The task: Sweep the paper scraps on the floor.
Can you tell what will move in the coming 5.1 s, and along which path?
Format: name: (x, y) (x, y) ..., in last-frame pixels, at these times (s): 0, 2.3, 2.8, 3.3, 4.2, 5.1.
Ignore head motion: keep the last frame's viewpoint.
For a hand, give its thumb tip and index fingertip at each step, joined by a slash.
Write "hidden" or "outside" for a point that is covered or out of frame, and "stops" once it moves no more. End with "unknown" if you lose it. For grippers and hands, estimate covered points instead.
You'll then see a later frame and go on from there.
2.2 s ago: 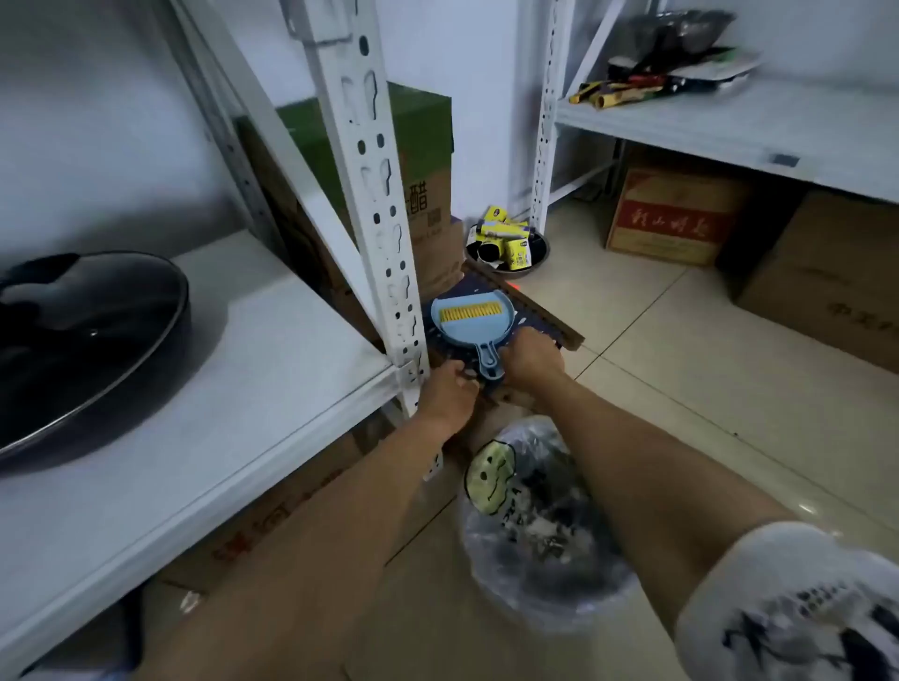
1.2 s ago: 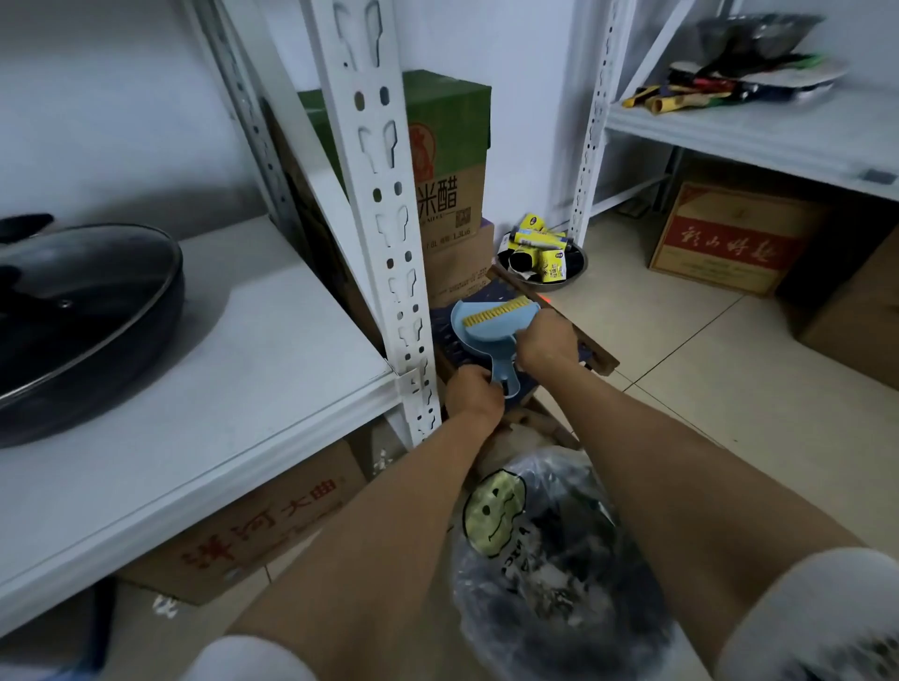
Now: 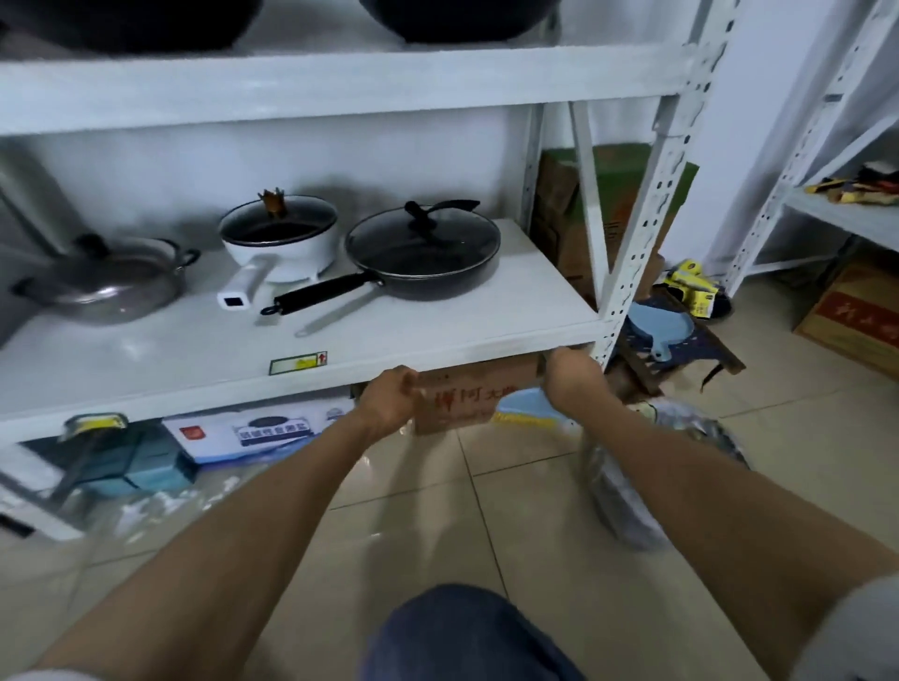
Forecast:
small blue broom with yellow bristles: (531, 407) hidden hidden hidden (386, 454) (333, 452)
left hand: (416, 397)/(421, 389) (360, 361)/(369, 348) (365, 359)/(371, 348) (363, 357)/(369, 347) (364, 358)/(369, 346) (326, 374)/(330, 347)

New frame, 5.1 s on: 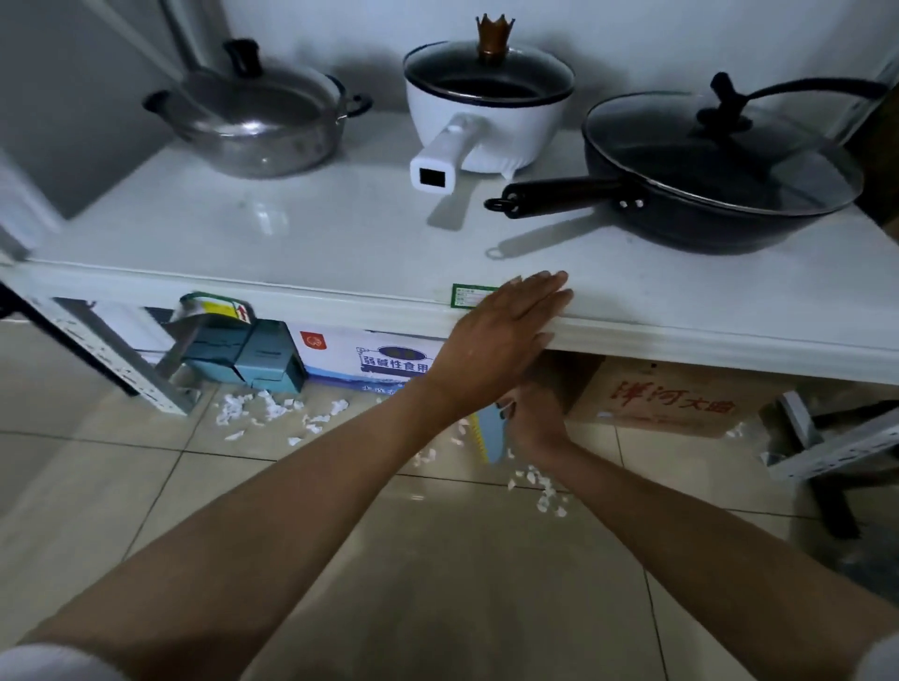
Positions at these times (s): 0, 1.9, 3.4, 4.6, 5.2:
small blue broom with yellow bristles: (490, 430) (267, 426) (255, 419) (307, 458) (440, 459)
left hand: (541, 330)/(558, 290) (167, 267)/(182, 248) (167, 269)/(184, 249) (328, 288)/(334, 268) (327, 287)/(337, 268)
right hand: (512, 408)/(500, 403) (276, 426)/(294, 420) (265, 423)/(285, 425) (315, 466)/(335, 456) (458, 470)/(467, 475)

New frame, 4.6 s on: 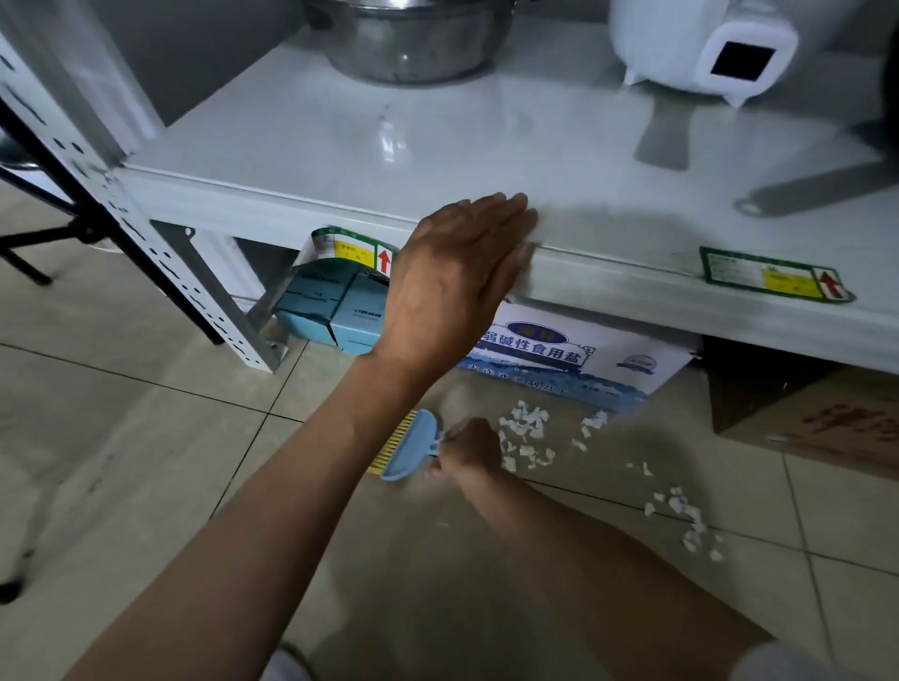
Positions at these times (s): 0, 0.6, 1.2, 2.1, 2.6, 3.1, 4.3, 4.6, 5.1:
small blue broom with yellow bristles: (412, 445) (575, 471) (591, 449) (612, 473) (588, 498) (750, 542) (689, 564) (762, 570) (859, 555)
left hand: (520, 236)/(524, 209) (522, 234)/(531, 208) (514, 234)/(527, 207) (516, 238)/(531, 210) (797, 303)/(813, 243) (881, 315)/(889, 281) (880, 310)/outside stops
right hand: (422, 456)/(442, 446) (602, 490)/(610, 497) (611, 456)/(625, 466) (648, 497)/(640, 499) (617, 495)/(625, 474) (787, 554)/(811, 538) (737, 576)/(736, 558) (817, 558)/(812, 545) outside

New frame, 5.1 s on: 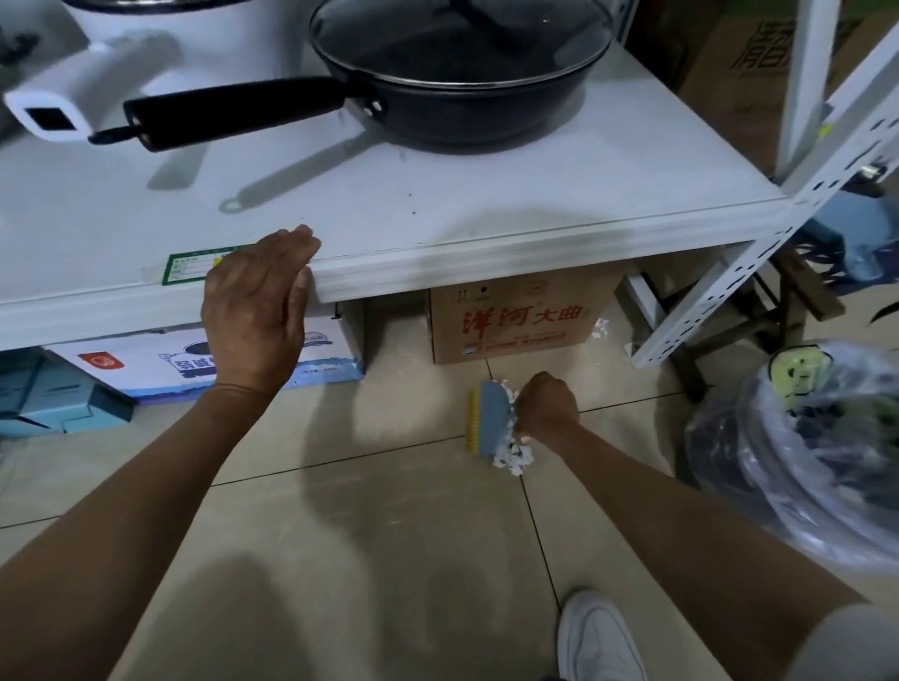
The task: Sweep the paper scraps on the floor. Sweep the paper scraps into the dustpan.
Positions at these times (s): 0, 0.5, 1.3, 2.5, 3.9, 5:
small blue broom with yellow bristles: (493, 418) (527, 400) (563, 431) (592, 399) (614, 362) hidden
left hand: (295, 265)/(310, 237) (297, 264)/(311, 237) (595, 238)/(599, 209) (594, 241)/(601, 213) (609, 352)/(625, 333) unknown
right hand: (522, 413)/(533, 399) (548, 396)/(563, 380) (587, 407)/(586, 392) (608, 397)/(622, 396) (690, 313)/(706, 291) (721, 284)/(782, 245)

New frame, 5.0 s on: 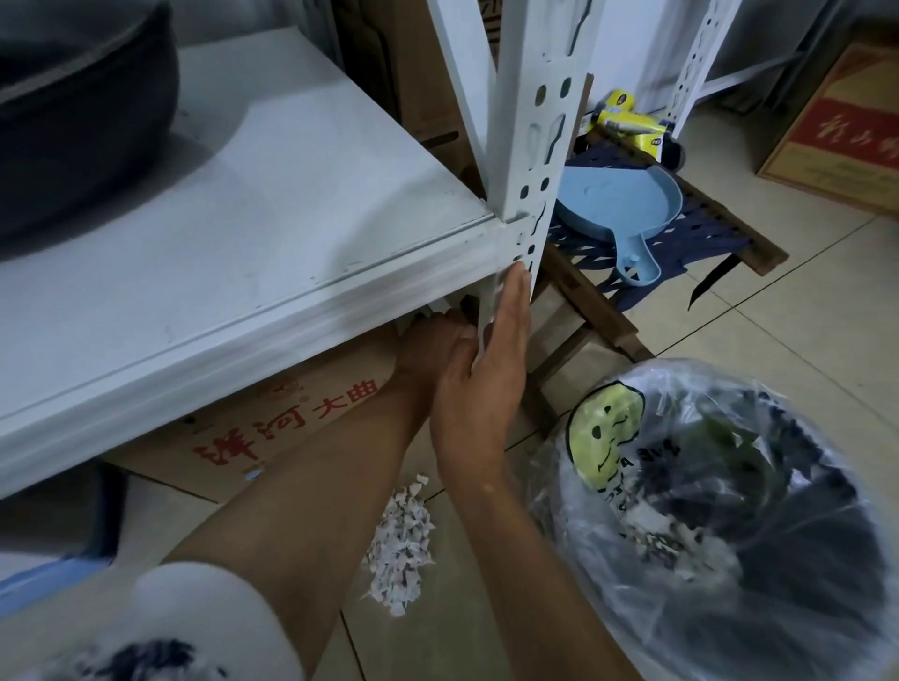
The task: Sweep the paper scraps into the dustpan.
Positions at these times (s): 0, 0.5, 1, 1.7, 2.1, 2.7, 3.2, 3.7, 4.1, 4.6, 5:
small blue broom with yellow bristles: hidden hidden (446, 432) (462, 468) (398, 555) (393, 467) (378, 471) (437, 404) (378, 469) (410, 525) (311, 573)

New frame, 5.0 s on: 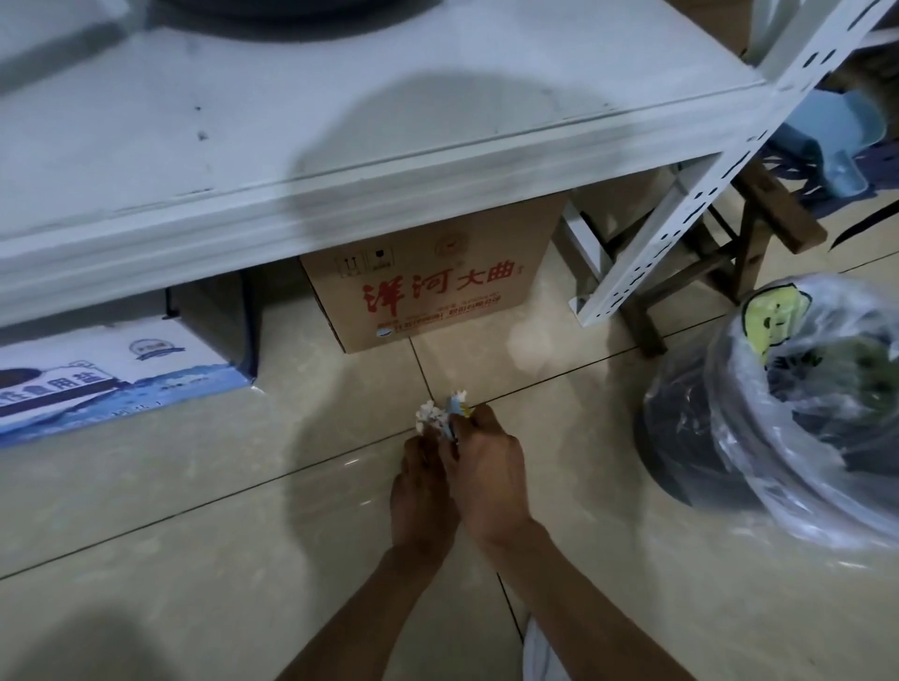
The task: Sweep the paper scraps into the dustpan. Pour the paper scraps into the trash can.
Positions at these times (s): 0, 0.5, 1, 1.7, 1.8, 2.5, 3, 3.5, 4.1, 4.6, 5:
small blue broom with yellow bristles: (455, 411) (419, 413) (489, 438) (477, 412) (448, 430) (533, 411) (502, 421) stops
white paper scraps: (433, 417) (433, 417) (433, 417) (433, 417) (433, 417) (433, 417) (433, 417) (367, 490) (339, 501) (347, 498) (344, 494)
left hand: (454, 480)/(433, 436) (436, 477)/(381, 410) (438, 510)/(410, 420) (440, 503)/(402, 423) (440, 502)/(406, 424) (440, 505)/(402, 421) (417, 521)/(394, 425) (402, 498)/(406, 395) (404, 518)/(387, 418) (416, 500)/(405, 432) (408, 477)/(405, 460)
right hand: (436, 449)/(444, 436) (446, 458)/(429, 432) (487, 456)/(491, 458) (490, 430)/(488, 434) (457, 450)/(456, 444) (558, 441)/(564, 435) (522, 459)/(536, 449) (408, 495)/(439, 409) (424, 512)/(445, 430) (424, 502)/(417, 428) (411, 475)/(409, 457)

